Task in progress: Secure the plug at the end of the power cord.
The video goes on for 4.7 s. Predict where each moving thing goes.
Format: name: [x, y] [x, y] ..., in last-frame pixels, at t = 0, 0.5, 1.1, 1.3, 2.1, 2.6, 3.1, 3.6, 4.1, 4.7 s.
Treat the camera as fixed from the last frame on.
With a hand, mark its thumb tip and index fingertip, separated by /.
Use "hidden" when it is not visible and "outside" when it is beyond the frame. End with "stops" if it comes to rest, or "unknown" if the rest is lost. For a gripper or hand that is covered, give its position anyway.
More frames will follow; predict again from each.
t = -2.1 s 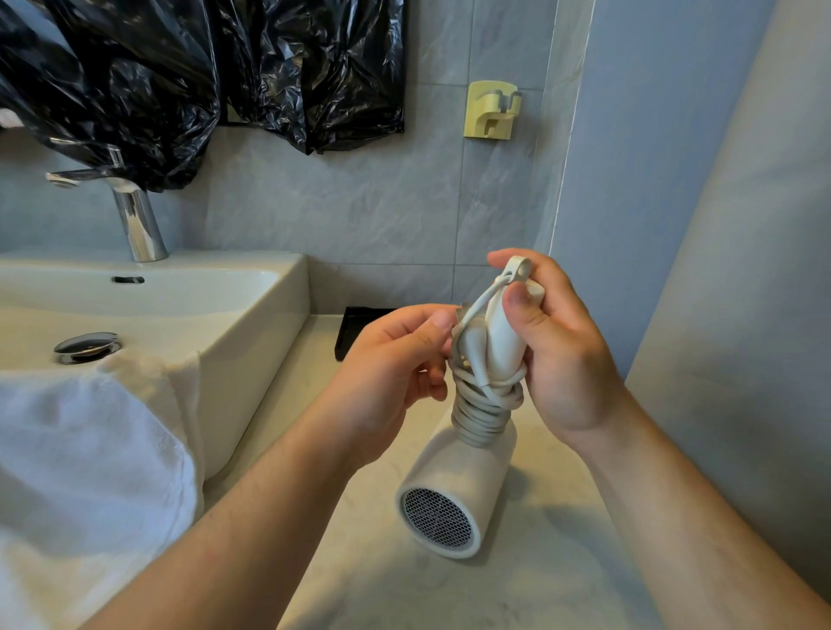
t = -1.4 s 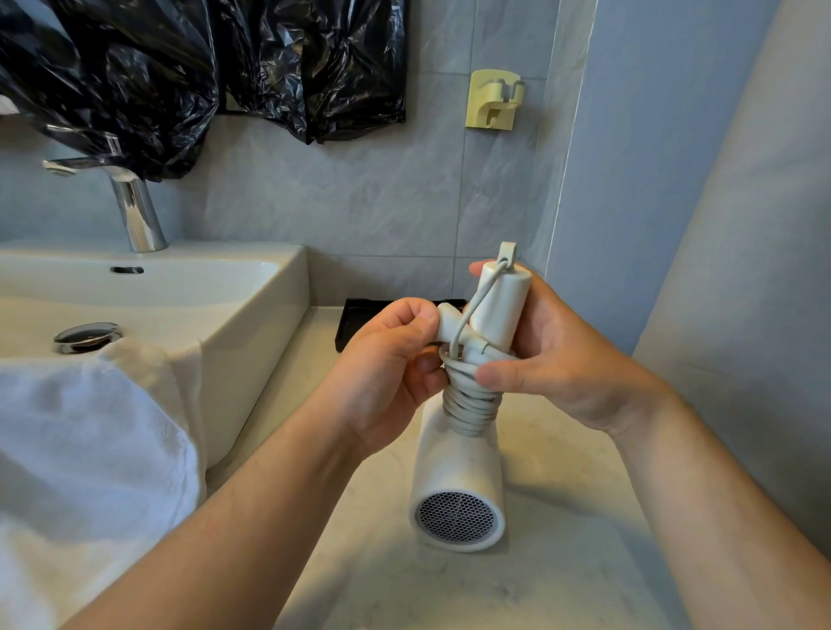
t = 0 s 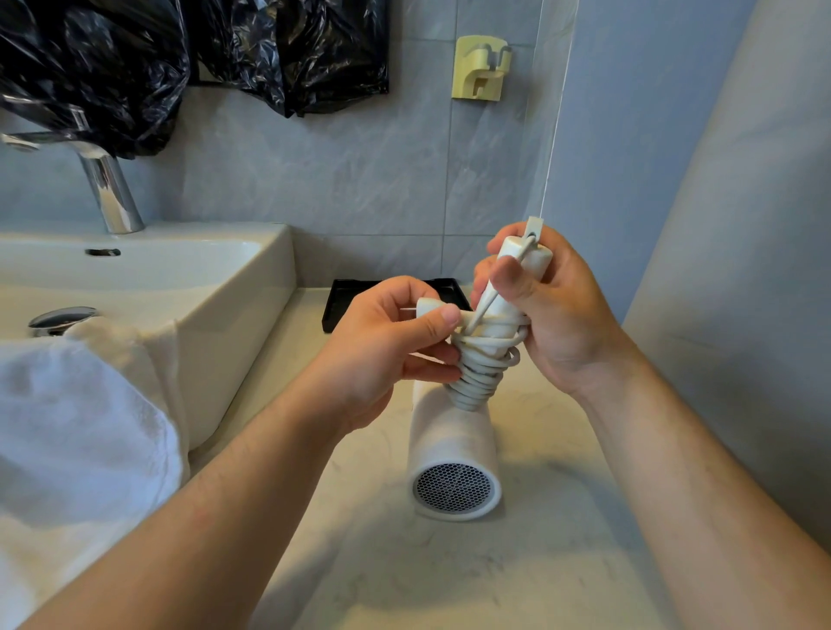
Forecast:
white hair dryer with wrapped cord: [473, 387] [462, 378] [456, 368] [453, 369] [457, 370] [449, 369] [464, 325] [437, 324] [437, 340] [423, 277]
left hand: [457, 315]/[443, 320] [436, 320]/[424, 334] [426, 324]/[424, 338] [435, 327]/[437, 303] [444, 335]/[443, 349] [416, 324]/[430, 316] [390, 319]/[420, 354] [377, 318]/[409, 334] [381, 337]/[397, 360] [358, 270]/[376, 301]
right hand: [478, 271]/[494, 257] [522, 296]/[521, 272] [478, 284]/[495, 276] [477, 290]/[494, 277] [494, 281]/[488, 297] [477, 280]/[491, 269] [534, 258]/[546, 258] [508, 276]/[513, 270] [505, 309]/[506, 302] [491, 255]/[495, 245]

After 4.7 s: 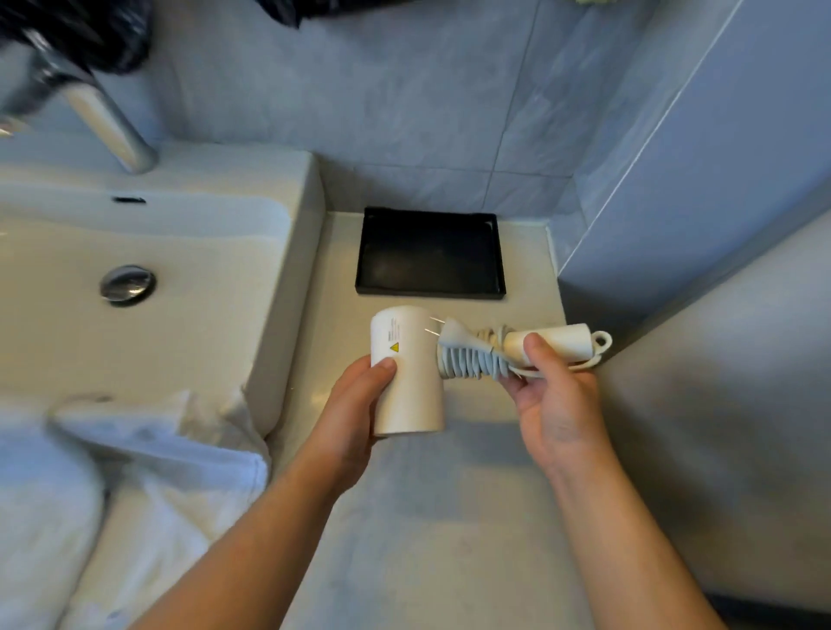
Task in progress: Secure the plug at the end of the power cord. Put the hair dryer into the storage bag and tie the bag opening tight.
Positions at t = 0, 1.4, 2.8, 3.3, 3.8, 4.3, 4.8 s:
white hair dryer with wrapped cord: [451, 360] outside outside outside outside outside outside
left hand: [392, 364]/[407, 364] outside outside outside outside outside outside
right hand: [521, 340]/[527, 329] outside outside outside outside outside outside

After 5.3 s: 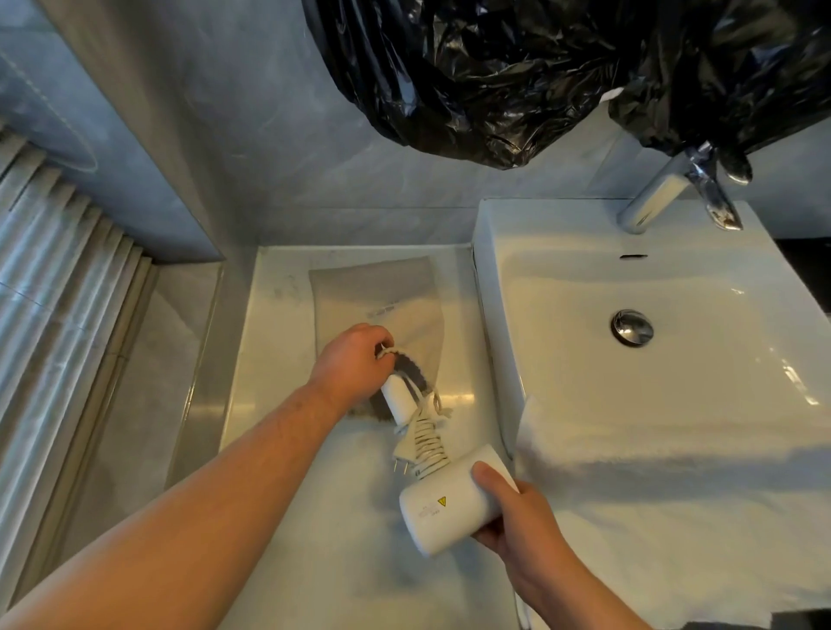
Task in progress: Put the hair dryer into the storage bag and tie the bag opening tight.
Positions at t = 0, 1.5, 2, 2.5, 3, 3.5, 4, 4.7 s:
white hair dryer with wrapped cord: [439, 474] [402, 435] [398, 417] [401, 420] [392, 417] hidden hidden hidden
beige drawstring storage bag: [382, 325] [379, 348] [371, 336] [376, 338] [380, 340] [381, 335] [385, 338] [386, 353]
left hand: [391, 350]/[394, 346] [340, 440]/[345, 433] [364, 441]/[343, 402] [374, 424]/[362, 384] [355, 412]/[338, 396] [351, 373]/[335, 383] [385, 389]/[368, 385] [357, 401]/[356, 405]
right hand: [472, 468]/[470, 474] [409, 464]/[427, 414] [422, 422]/[441, 386] [406, 451]/[428, 397] [403, 421]/[430, 409] [430, 381]/[435, 392] [412, 388]/[418, 397] [420, 412]/[423, 411]

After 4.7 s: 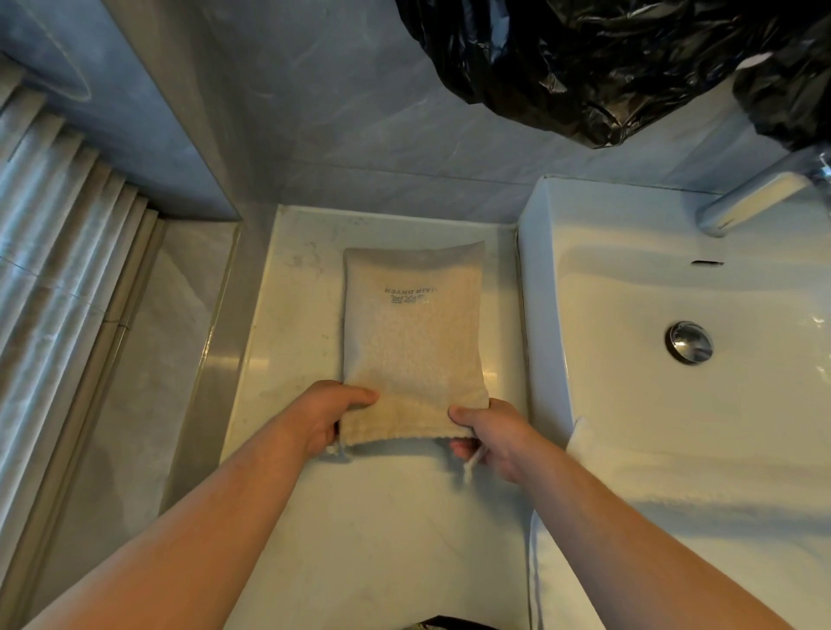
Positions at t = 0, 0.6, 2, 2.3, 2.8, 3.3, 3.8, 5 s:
beige drawstring storage bag: [413, 342] [413, 341] [403, 367] [405, 371] [406, 372] [409, 364] [403, 364] [397, 378]
left hand: [379, 395]/[377, 397] [390, 372]/[380, 379] [264, 473]/[264, 457] [320, 456]/[330, 460] [325, 447]/[316, 474] [332, 434]/[325, 416] [398, 406]/[384, 386] [322, 332]/[325, 345]
right hand: [447, 414]/[450, 412] [438, 376]/[439, 387] [492, 463]/[483, 460] [453, 459]/[453, 482] [453, 448]/[456, 464] [486, 447]/[490, 447] [452, 435]/[455, 446] [463, 371]/[460, 362]

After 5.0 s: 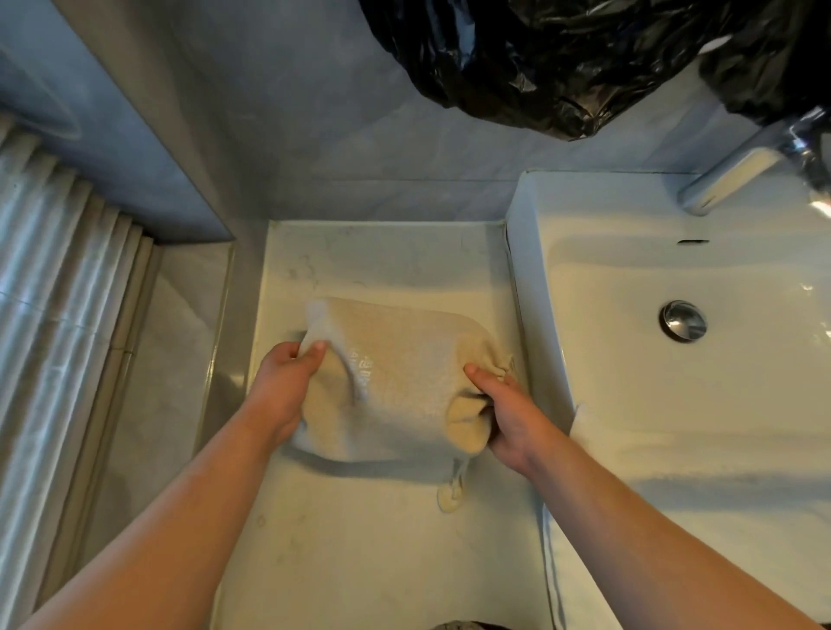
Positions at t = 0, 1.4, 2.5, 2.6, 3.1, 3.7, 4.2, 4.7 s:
beige drawstring storage bag: [399, 381] outside outside outside outside outside outside outside
left hand: [322, 342]/[327, 354] outside outside outside outside outside outside outside
right hand: [462, 367]/[460, 359] outside outside outside outside outside outside outside

